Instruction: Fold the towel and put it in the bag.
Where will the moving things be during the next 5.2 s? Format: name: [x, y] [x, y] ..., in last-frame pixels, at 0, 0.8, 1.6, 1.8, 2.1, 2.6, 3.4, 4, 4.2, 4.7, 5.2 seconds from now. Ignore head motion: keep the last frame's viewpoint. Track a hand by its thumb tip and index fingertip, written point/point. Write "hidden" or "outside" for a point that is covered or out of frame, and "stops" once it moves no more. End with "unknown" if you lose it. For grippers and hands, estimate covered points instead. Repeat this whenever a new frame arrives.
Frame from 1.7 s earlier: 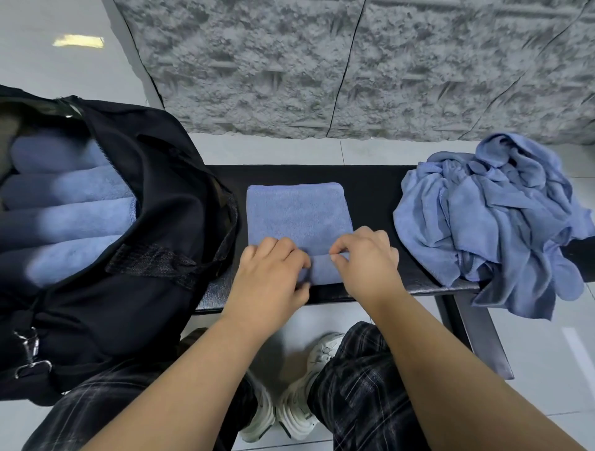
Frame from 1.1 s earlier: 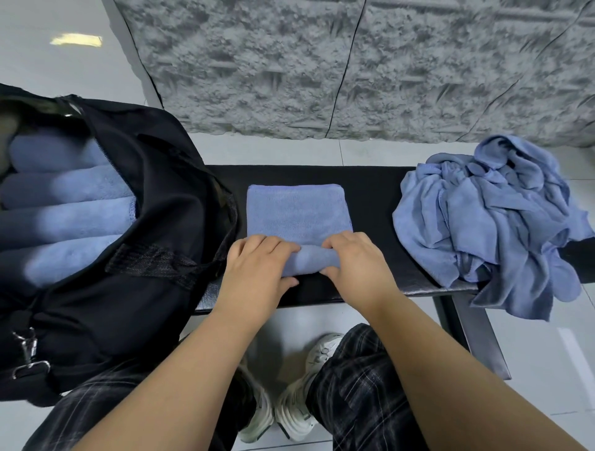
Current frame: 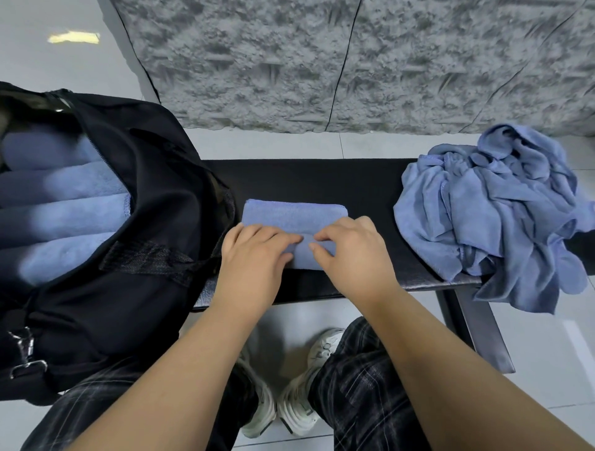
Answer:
blue towel: [297, 234] [300, 261] [298, 245] [296, 243] [294, 235] [289, 238] [152, 264] [20, 262] [61, 183] outside [54, 191]
left hand: [285, 258]/[296, 241] [299, 278]/[289, 255] [291, 262]/[282, 236] [274, 282]/[277, 229] [265, 247]/[281, 212] [253, 229]/[271, 215] [103, 295]/[130, 214] outside outside/[16, 234] [16, 397]/[14, 333] [44, 324]/[50, 327]
right hand: [315, 238]/[318, 235] [312, 268]/[312, 267] [308, 262]/[310, 235] [310, 258]/[305, 223] [310, 242]/[310, 228] [296, 266]/[298, 245] [163, 317]/[160, 210] [35, 303]/[71, 242] outside/[63, 151] outside [19, 202]/[82, 178]

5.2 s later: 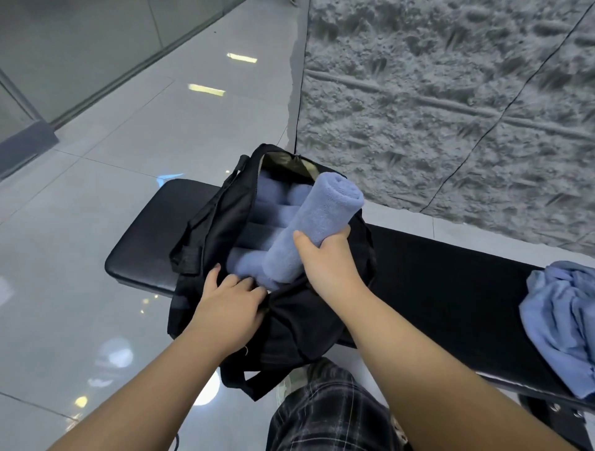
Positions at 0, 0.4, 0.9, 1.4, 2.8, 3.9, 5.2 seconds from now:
blue towel: [311, 228] [285, 238] [256, 281] [253, 299] [269, 305] [290, 309] [323, 317]
left hand: [259, 313]/[250, 316] [269, 319]/[255, 324] [263, 331]/[255, 324] [240, 313]/[237, 321] [252, 320]/[251, 330] [258, 318]/[278, 290] [436, 344]/[434, 327]
right hand: [298, 231]/[321, 222] [272, 240]/[299, 231] [274, 305]/[274, 272] [274, 308]/[270, 280] [288, 312]/[280, 297] [329, 315]/[301, 289] [580, 367]/[580, 343]

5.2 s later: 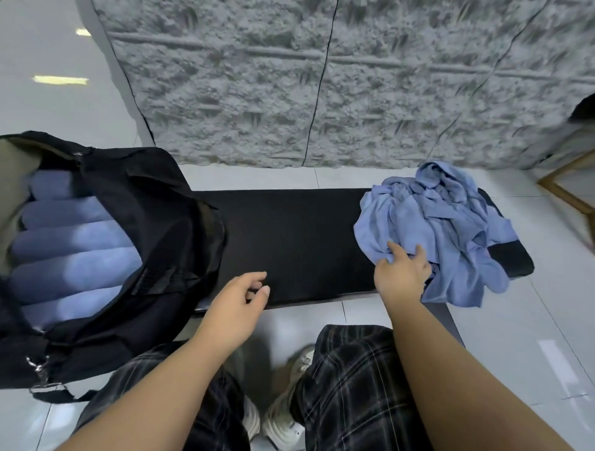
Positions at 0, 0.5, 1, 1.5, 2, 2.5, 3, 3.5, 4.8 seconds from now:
blue towel: [446, 200] [446, 200] [446, 200] [452, 194] [457, 194] [482, 173] outside hidden hidden
left hand: [265, 284]/[267, 270] [262, 282]/[266, 273] [308, 280]/[316, 268] [363, 230]/[371, 221] [384, 236]/[393, 230] [413, 207]/[435, 200] outside unknown
right hand: [389, 260]/[391, 241] [404, 248]/[414, 233] [393, 242]/[390, 232] [442, 209]/[440, 194] [461, 211]/[446, 217] [530, 145]/[510, 145] unknown

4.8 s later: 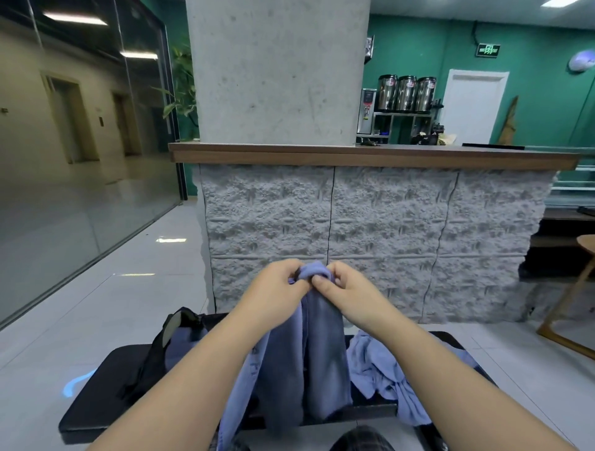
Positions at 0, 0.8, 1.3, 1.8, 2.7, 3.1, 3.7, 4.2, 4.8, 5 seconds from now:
blue towel: [297, 353] [297, 339] [290, 367] [303, 371] [325, 341] [329, 321] [313, 322] [302, 326] [308, 334] [312, 340]
left hand: [310, 276]/[306, 287] [266, 264]/[256, 244] [307, 293]/[311, 291] [299, 277]/[300, 285] [309, 293]/[284, 306] [266, 308]/[242, 308] [205, 289]/[222, 280] [201, 256]/[211, 253] [202, 258]/[213, 261] [202, 270]/[220, 275]
right hand: [309, 281]/[316, 286] [322, 268]/[318, 278] [306, 283]/[295, 289] [304, 283]/[290, 286] [364, 218]/[354, 224] [405, 217]/[395, 228] [407, 251]/[399, 238] [389, 266]/[386, 265] [395, 260]/[399, 271] [400, 269]/[415, 273]

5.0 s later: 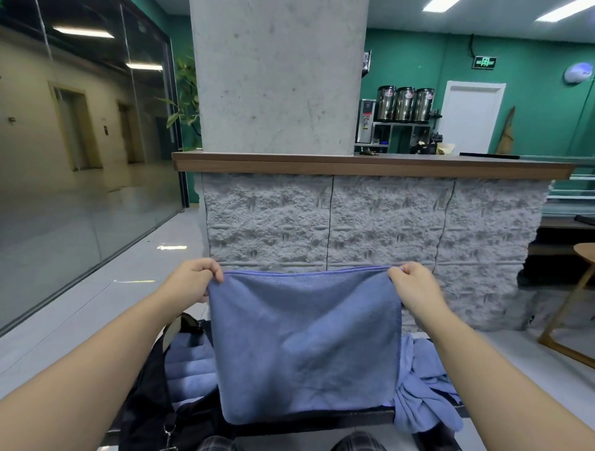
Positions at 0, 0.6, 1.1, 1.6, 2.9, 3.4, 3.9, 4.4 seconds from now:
blue towel: [307, 342] [318, 372] [299, 368] [302, 370] [327, 354] [332, 356] [307, 352] [324, 364]
left hand: [203, 275]/[220, 280] [299, 284]/[301, 286] [313, 279]/[309, 276] [316, 279]/[301, 277] [285, 292]/[284, 289] [289, 307]/[284, 296] [260, 284]/[271, 281] [275, 302]/[254, 309]
right hand: [392, 275]/[406, 278] [326, 265]/[330, 279] [308, 276]/[306, 280] [302, 290]/[305, 282] [357, 271]/[356, 271] [338, 279]/[337, 279] [344, 285]/[345, 289] [351, 283]/[340, 277]

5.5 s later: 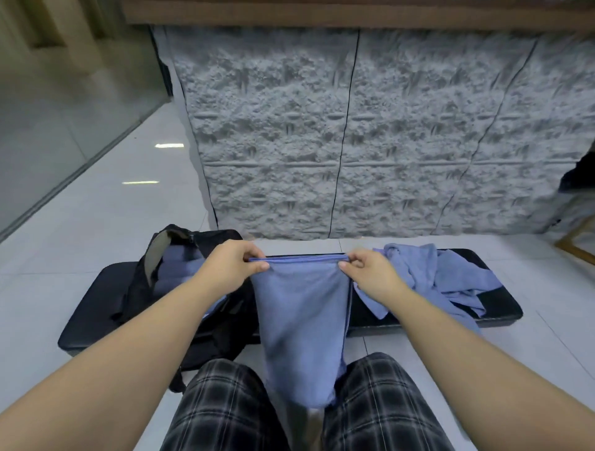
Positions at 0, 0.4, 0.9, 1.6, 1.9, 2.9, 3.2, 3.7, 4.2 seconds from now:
blue towel: [303, 325] [305, 292] [305, 284] [305, 287] [305, 287] [306, 287] [307, 286] [307, 277] [308, 282]
left hand: [267, 263]/[265, 263] [273, 246]/[273, 242] [280, 241]/[279, 232] [293, 322]/[286, 308] [277, 329]/[280, 321] [285, 321]/[280, 319] [293, 309]/[293, 314] [292, 292]/[302, 289] [290, 303]/[292, 301]
right hand: [341, 262]/[347, 272] [334, 247]/[337, 253] [327, 239]/[327, 241] [329, 320]/[335, 324] [332, 317]/[339, 320] [331, 316]/[339, 322] [326, 308]/[330, 313] [324, 288]/[323, 281] [333, 297]/[340, 302]

